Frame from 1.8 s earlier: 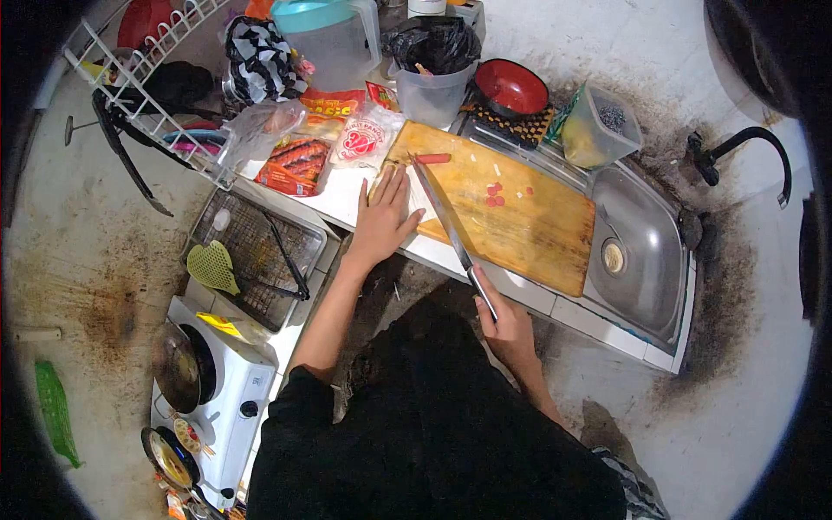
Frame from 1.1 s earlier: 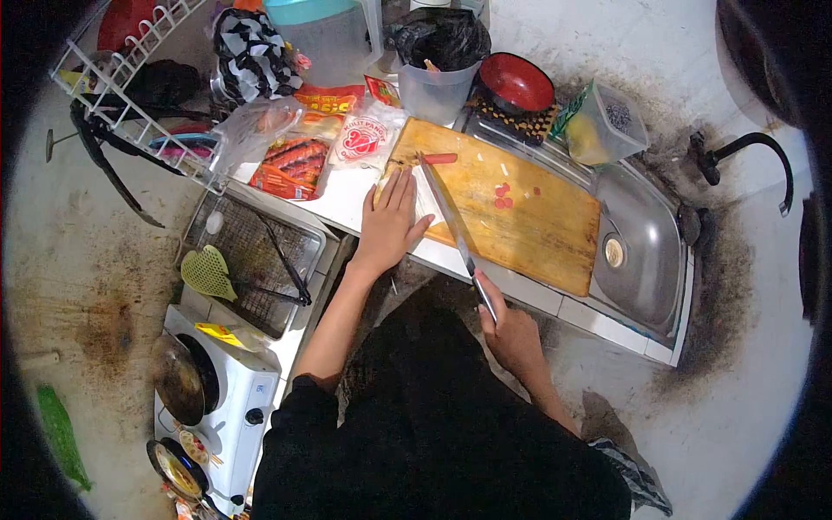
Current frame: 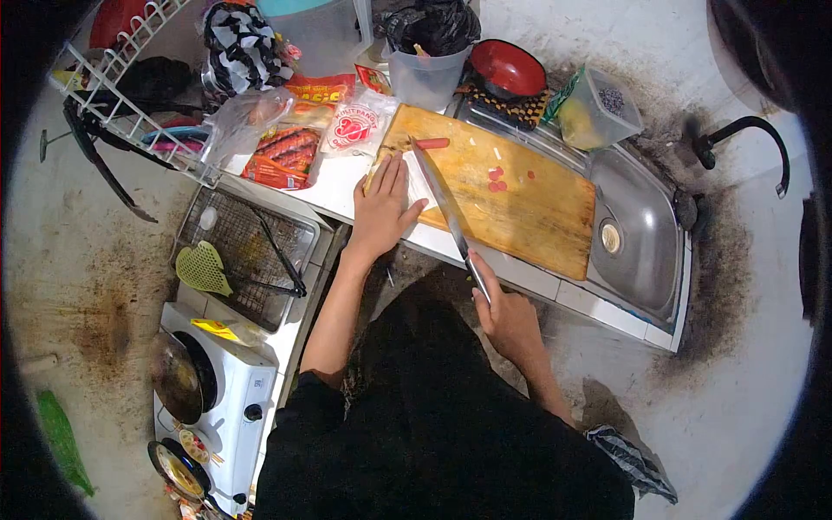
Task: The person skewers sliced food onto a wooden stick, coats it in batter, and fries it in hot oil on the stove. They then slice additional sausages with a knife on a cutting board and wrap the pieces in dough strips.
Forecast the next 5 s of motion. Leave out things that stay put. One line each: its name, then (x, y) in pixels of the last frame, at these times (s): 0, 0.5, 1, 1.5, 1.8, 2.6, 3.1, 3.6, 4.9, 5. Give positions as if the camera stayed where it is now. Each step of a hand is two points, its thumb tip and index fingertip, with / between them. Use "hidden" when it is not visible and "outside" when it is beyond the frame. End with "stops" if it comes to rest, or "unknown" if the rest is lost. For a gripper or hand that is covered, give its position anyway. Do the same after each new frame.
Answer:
large kitchen knife: (452, 226) (450, 216) (448, 204) (446, 203) (455, 229) (553, 238) (507, 210) (475, 206) (470, 198) (469, 197)
right hand: (476, 296)/(479, 251) (476, 284)/(479, 239) (476, 269)/(473, 226) (471, 266)/(470, 223) (480, 302)/(482, 258) (553, 319)/(568, 287) (521, 276)/(531, 240) (490, 275)/(497, 235) (486, 263)/(493, 222) (485, 263)/(493, 222)

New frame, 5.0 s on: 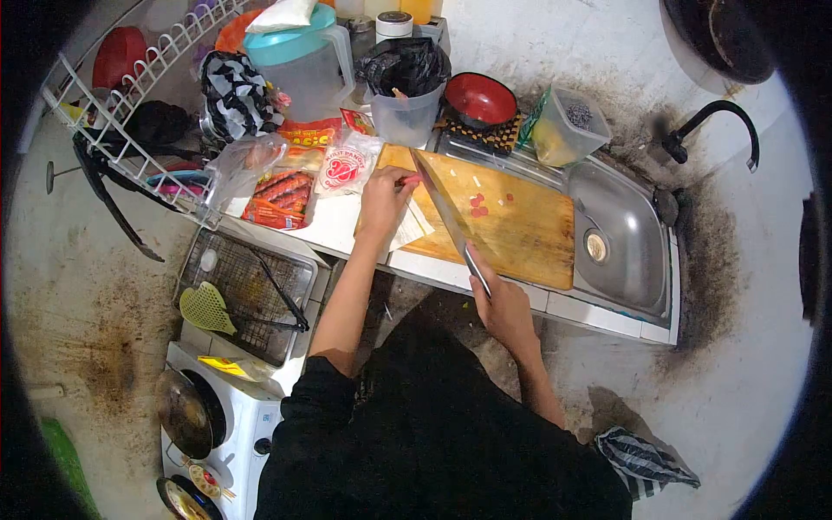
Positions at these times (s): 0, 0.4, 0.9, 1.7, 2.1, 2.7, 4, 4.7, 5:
large kitchen knife: (452, 224) (442, 217) (446, 220) (441, 212) (442, 218) (434, 210) (426, 204) stops
right hand: (473, 282)/(476, 244) (463, 265)/(459, 230) (468, 268)/(465, 232) (462, 264)/(458, 223) (466, 273)/(462, 234) (451, 256)/(449, 219) (445, 248)/(440, 211) (452, 259)/(449, 221) (446, 257)/(443, 217)

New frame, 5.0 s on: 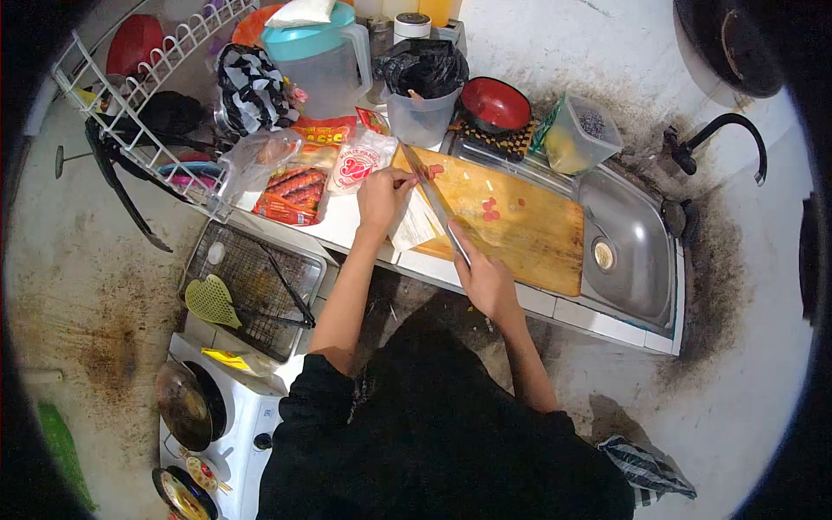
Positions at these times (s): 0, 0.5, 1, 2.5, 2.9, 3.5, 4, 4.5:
large kitchen knife: (439, 211) (463, 241) (546, 236) (558, 244) stops
folded white dough sheet: (411, 225) (411, 225) (411, 225) (403, 211) stops
left hand: (414, 182)/(409, 177) (417, 182)/(408, 177) (418, 192)/(418, 176) (439, 245)/(437, 224) (445, 240)/(442, 229) stops
right hand: (458, 259)/(456, 220) (487, 293)/(484, 254) (550, 297)/(559, 264) (461, 230)/(459, 225) (454, 234)/(452, 228) (460, 244)/(456, 237) stops

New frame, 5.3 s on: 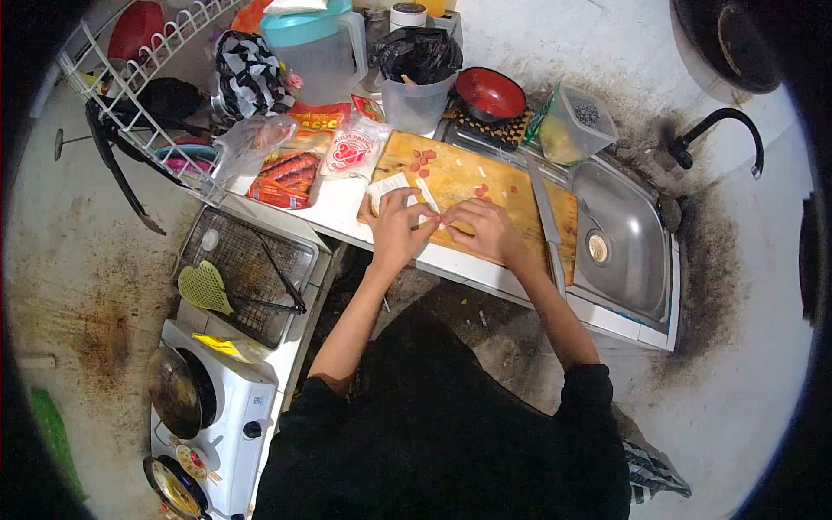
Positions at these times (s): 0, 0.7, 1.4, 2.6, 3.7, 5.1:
round sausage slice: (441, 218) (441, 218) (439, 212) (436, 199) hidden (427, 211)
left hand: (436, 222)/(432, 218) (436, 223)/(431, 218) (438, 224)/(434, 211) (432, 209)/(428, 202) (422, 211)/(418, 195) (425, 215)/(424, 205)
right hand: (451, 228)/(449, 220) (449, 220)/(452, 214) (450, 217)/(447, 211) (442, 205)/(443, 198) (440, 190)/(441, 187) (470, 232)/(473, 224)

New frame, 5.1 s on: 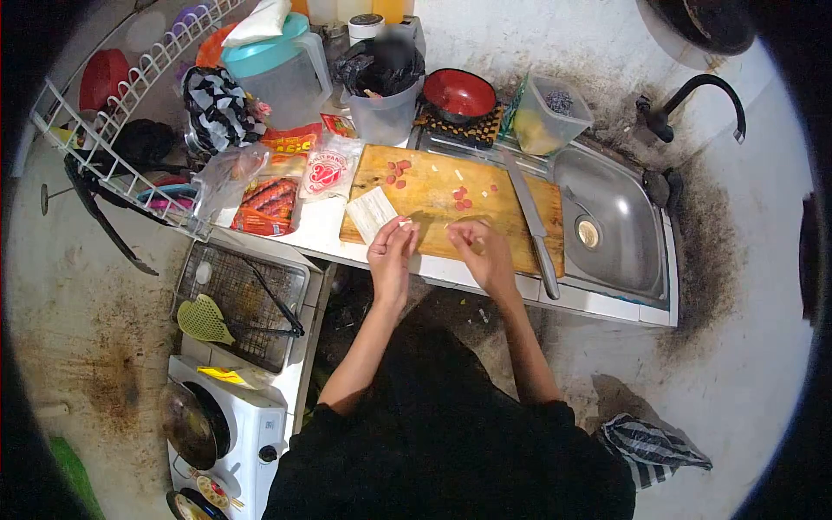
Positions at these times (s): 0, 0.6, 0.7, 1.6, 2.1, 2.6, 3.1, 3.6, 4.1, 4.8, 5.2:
white dough strip: (407, 224) (389, 209) (383, 194) (369, 95) (367, 102) (387, 189) (332, 208) (326, 207) (326, 213) (327, 226) (343, 226)
round sausage slice: (406, 222) hidden hidden hidden hidden (387, 188) (331, 206) (326, 204) (326, 210) (330, 223) (347, 223)
wooden skewer: hidden hidden hidden hidden (402, 66) (407, 202) (412, 235) (386, 245) (390, 254) (386, 264) (391, 263)
left hand: (404, 227)/(402, 216) (391, 214)/(390, 202) (382, 200)/(382, 189) (373, 95)/(375, 87) (375, 109)/(373, 107) (382, 193)/(395, 182) (328, 219)/(322, 200) (317, 217)/(315, 198) (319, 225)/(313, 210) (323, 231)/(324, 221) (339, 237)/(336, 224)
right hand: (451, 238)/(453, 230) (430, 190)/(433, 173) (396, 134)/(399, 113) (381, 86)/(382, 80) (432, 53)/(437, 46) (452, 257)/(458, 241) (466, 272)/(452, 249) (452, 292)/(437, 269) (459, 305)/(441, 277) (446, 308)/(430, 283) (446, 311)/(427, 284)

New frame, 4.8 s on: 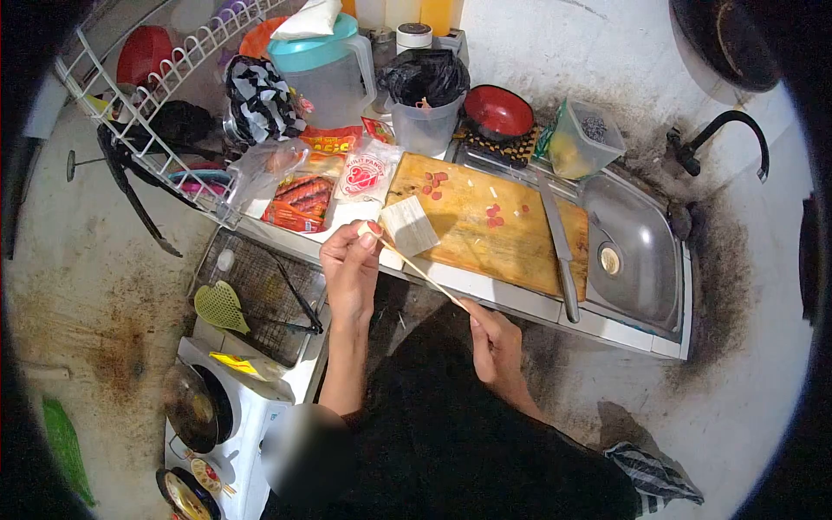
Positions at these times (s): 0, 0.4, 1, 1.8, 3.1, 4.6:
large kitchen knife: (562, 247) (562, 247) (562, 247) (562, 247) (560, 244) (435, 240)
white dough strip: (369, 230) (385, 232) (418, 235) (507, 196) stops
round sausage slice: (373, 227) (391, 229) (423, 233) hidden hidden hidden
wooden skewer: (421, 273) (426, 273) (439, 262) (520, 216) (519, 230) (519, 230)
left hand: (366, 235)/(367, 225) (381, 242)/(380, 229) (415, 242)/(413, 231) (437, 241)/(425, 213) (418, 259)/(420, 233) (421, 246)/(407, 212)
right hand: (474, 321)/(463, 296) (473, 324)/(460, 296) (469, 310)/(462, 287) (533, 250)/(539, 249) (560, 288)/(573, 258) (457, 304)/(454, 272)

